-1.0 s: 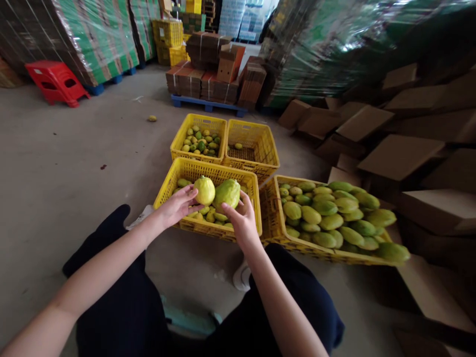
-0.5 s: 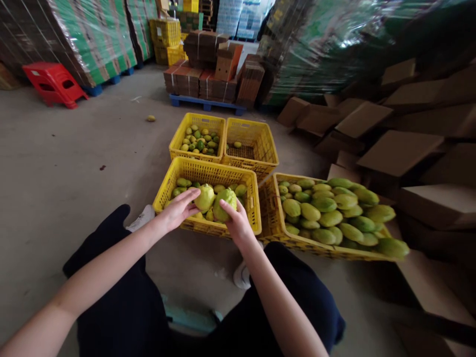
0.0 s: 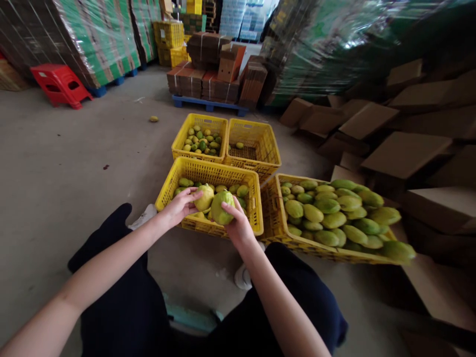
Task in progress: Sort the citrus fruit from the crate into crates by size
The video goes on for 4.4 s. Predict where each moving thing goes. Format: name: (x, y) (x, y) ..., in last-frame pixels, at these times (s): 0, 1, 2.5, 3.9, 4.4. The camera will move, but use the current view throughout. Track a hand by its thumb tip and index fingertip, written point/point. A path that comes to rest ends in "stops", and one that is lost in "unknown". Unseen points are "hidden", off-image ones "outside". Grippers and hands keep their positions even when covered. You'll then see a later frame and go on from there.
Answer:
large bumpy green citrus fruit: (222, 207) (235, 203) (233, 202) (231, 197) (229, 196)
left hand: (202, 192)/(203, 190) (194, 182)/(204, 189) (197, 185)/(209, 194) (211, 208)/(207, 180) (201, 192)/(204, 183)
right hand: (221, 202)/(224, 199) (245, 190)/(230, 194) (239, 190)/(230, 195) (220, 209)/(237, 189) (232, 202)/(234, 193)

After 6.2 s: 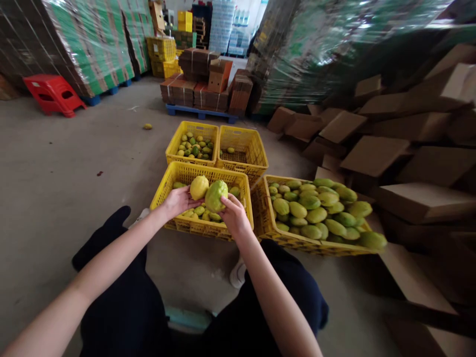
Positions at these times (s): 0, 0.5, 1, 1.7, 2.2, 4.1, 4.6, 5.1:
yellow citrus fruit: (199, 187) (199, 211) (194, 222) hidden hidden hidden hidden hidden
large bumpy green citrus fruit: (216, 195) (236, 198) (247, 198) (207, 221) (237, 181) (223, 148) stops
oblong yellow-green citrus fruit: hidden hidden hidden hidden hidden (236, 175) (250, 191) (255, 183)
left hand: (192, 185)/(200, 188) (205, 204)/(207, 213) (202, 192)/(206, 193) (175, 226)/(177, 222) (174, 214)/(176, 208) (233, 178)/(233, 168) unknown
right hand: (222, 196)/(221, 195) (247, 184)/(235, 190) (263, 188)/(249, 188) (209, 210)/(199, 217) (232, 169)/(227, 173) (251, 174)/(242, 175) (257, 180)/(254, 184) (261, 177)/(260, 179)

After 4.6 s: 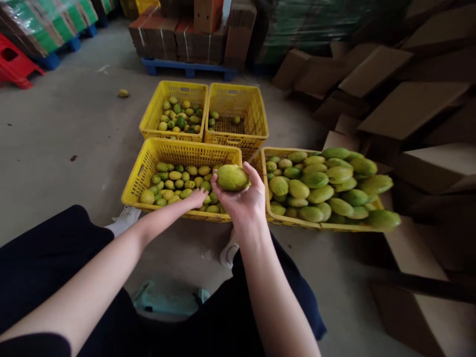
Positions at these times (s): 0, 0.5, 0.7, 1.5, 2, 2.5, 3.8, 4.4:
oblong yellow-green citrus fruit: (231, 178) (235, 168) (208, 165) (181, 181) (185, 182) (188, 176) (182, 174) hidden
round green and yellow citrus fruit: hidden (203, 186) (173, 167) (148, 182) (153, 178) (157, 167) (149, 171) (165, 179)
right hand: (241, 162)/(238, 167) (242, 159)/(244, 161) (207, 173)/(213, 154) (172, 183)/(184, 170) (167, 199)/(186, 163) (184, 179)/(201, 171) (181, 171)/(186, 170) (151, 189)/(176, 163)

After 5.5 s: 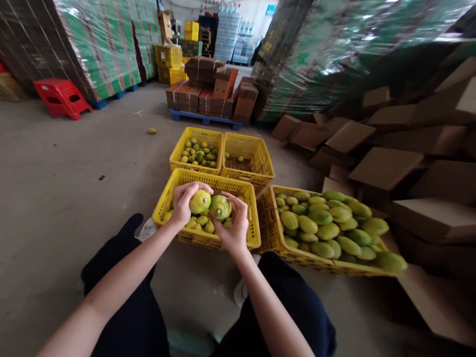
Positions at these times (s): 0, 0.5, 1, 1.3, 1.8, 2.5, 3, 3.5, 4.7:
oblong yellow-green citrus fruit: (219, 207) (221, 209) (221, 211) (219, 212) (219, 209) (222, 203) (225, 212) (232, 208) (228, 207)
left hand: (197, 184)/(209, 194) (201, 187)/(211, 196) (197, 183)/(205, 194) (198, 181)/(203, 187) (199, 183)/(197, 185) (199, 183)/(201, 184) (198, 180)/(201, 186) (196, 178)/(208, 180) (194, 184)/(205, 186)
right hand: (213, 214)/(225, 200) (214, 216)/(227, 202) (214, 218)/(228, 204) (213, 218)/(226, 205) (209, 214)/(227, 201) (217, 204)/(223, 200) (227, 195)/(224, 201) (238, 193)/(232, 196) (233, 196)/(226, 198)

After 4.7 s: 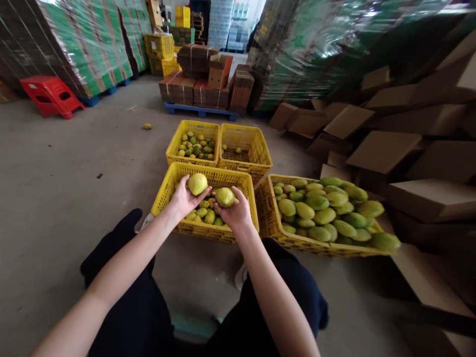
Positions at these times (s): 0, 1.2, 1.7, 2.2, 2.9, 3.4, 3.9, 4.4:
oblong yellow-green citrus fruit: (225, 196) (226, 200) (215, 211) (200, 166) hidden hidden hidden hidden
round green and yellow citrus fruit: (197, 183) (202, 193) (191, 188) (158, 172) (181, 189) (205, 268) (243, 147) hidden
left hand: (190, 176)/(202, 177) (199, 178)/(207, 176) (185, 179)/(189, 169) (153, 167)/(156, 158) (177, 180)/(181, 176) (220, 258)/(217, 262) (218, 147)/(220, 150) unknown
right hand: (230, 186)/(222, 188) (233, 187)/(223, 181) (217, 201)/(212, 198) (205, 169)/(202, 171) unknown

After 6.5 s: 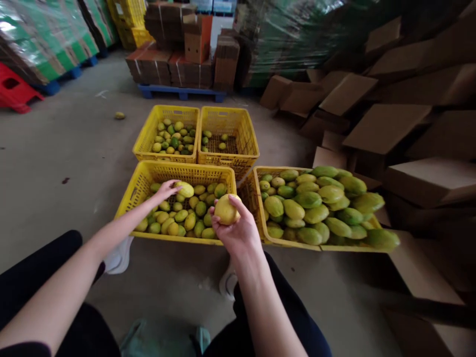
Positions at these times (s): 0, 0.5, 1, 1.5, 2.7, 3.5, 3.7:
small round yellow citrus fruit: (227, 209) (192, 219) (144, 236) (138, 240) (178, 228) hidden hidden
ridged oblong yellow citrus fruit: hidden (128, 209) (107, 239) (110, 240) (155, 217) (152, 225) (152, 228)
right hand: (226, 194)/(227, 198) (182, 208)/(191, 200) (135, 246)/(138, 226) (128, 249)/(124, 229) (176, 208)/(177, 213) (125, 239)/(150, 210) (121, 247)/(144, 218)

